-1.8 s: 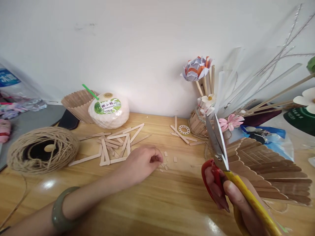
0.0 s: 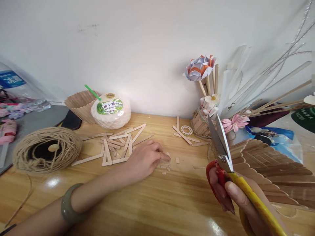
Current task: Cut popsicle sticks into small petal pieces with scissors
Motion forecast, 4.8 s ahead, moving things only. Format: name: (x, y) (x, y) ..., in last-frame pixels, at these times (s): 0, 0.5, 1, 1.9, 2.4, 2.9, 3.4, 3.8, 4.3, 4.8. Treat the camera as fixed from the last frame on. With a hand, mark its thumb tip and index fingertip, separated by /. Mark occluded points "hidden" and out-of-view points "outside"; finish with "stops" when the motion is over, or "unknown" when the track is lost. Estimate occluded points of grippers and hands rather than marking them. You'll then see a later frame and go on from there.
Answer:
red and yellow scissors: (229, 173) (234, 174) (234, 173) (234, 172) (235, 172) (231, 173) (232, 175) (234, 176) (238, 178) (234, 177)
small wooden petal piece: (168, 154) (168, 154) (168, 154) (168, 154) (168, 157) (169, 158) (168, 158) (169, 158) (171, 158) (172, 160)
left hand: (161, 157)/(170, 160) (160, 159)/(170, 166) (162, 163)/(167, 169) (163, 160)/(164, 161) (165, 155)/(169, 157) (166, 155)/(170, 156) (169, 156)/(170, 156) (177, 159)/(177, 157) (170, 149)/(175, 148) (168, 154)/(173, 158)
right hand: (222, 177)/(222, 197) (226, 178)/(224, 197) (225, 179)/(223, 196) (225, 177)/(224, 195) (227, 179)/(224, 196) (223, 178)/(224, 197) (224, 182)/(223, 195) (224, 181)/(226, 198) (229, 183)/(238, 209) (224, 181)/(235, 206)

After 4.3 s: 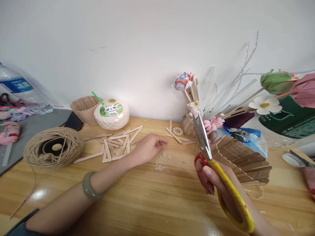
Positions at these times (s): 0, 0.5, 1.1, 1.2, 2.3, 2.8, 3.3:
red and yellow scissors: (210, 161) (208, 161) (207, 160) (207, 160) (236, 160) (241, 160) (246, 160)
left hand: (163, 147)/(167, 146) (161, 151)/(166, 154) (166, 157)/(166, 156) (166, 157)/(166, 157) (161, 151)/(161, 152) (164, 141)/(166, 144) (188, 164)/(186, 165)
right hand: (203, 164)/(211, 185) (200, 163)/(209, 184) (196, 164)/(209, 185) (195, 164)/(208, 185) (223, 161)/(220, 177) (229, 160)/(227, 183) (234, 160)/(226, 176)

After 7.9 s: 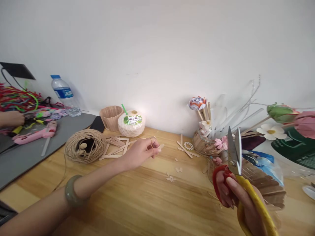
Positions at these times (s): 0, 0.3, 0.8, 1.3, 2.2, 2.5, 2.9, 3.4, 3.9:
red and yellow scissors: (237, 176) (234, 176) (229, 176) (230, 176) (228, 178) (226, 178) (215, 182) (208, 190) (228, 191)
wooden popsicle stick: (158, 149) (171, 154) (174, 157) (177, 161) (179, 164) (181, 161) (179, 162) (178, 167) hidden
left hand: (160, 149)/(157, 152) (178, 152)/(174, 156) (183, 157)/(178, 157) (184, 163)/(180, 162) (183, 163)/(181, 161) (182, 164)/(180, 161) (186, 163)/(183, 161) (186, 162)/(183, 165) (186, 163)/(178, 164)
right hand: (222, 174)/(228, 199) (220, 176)/(228, 200) (218, 176)/(226, 200) (215, 176)/(226, 201) (212, 178)/(220, 194) (210, 177)/(218, 194) (201, 190)/(208, 197) (199, 203)/(203, 202) (201, 195)/(206, 206)

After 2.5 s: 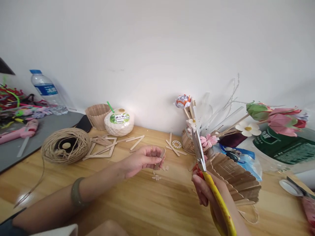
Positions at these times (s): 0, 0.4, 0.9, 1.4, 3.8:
red and yellow scissors: (205, 173) (195, 178) (189, 186) (205, 186) hidden
wooden popsicle stick: (162, 158) (160, 159) (158, 164) hidden (164, 184)
left hand: (164, 161)/(162, 158) (166, 160)/(165, 158) (165, 159)/(163, 162) (165, 160)/(158, 161) (172, 171)/(163, 171)
right hand: (190, 173)/(198, 189) (180, 186)/(188, 193) (178, 199)/(184, 198) (179, 191)/(184, 202) unknown

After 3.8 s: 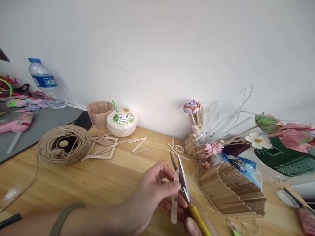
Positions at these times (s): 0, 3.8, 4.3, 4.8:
wooden popsicle stick: (175, 195) (172, 175) (170, 168) (167, 166)
left hand: (184, 182)/(172, 181) (177, 176)/(170, 174) (175, 168)/(171, 166) (174, 167)/(171, 164)

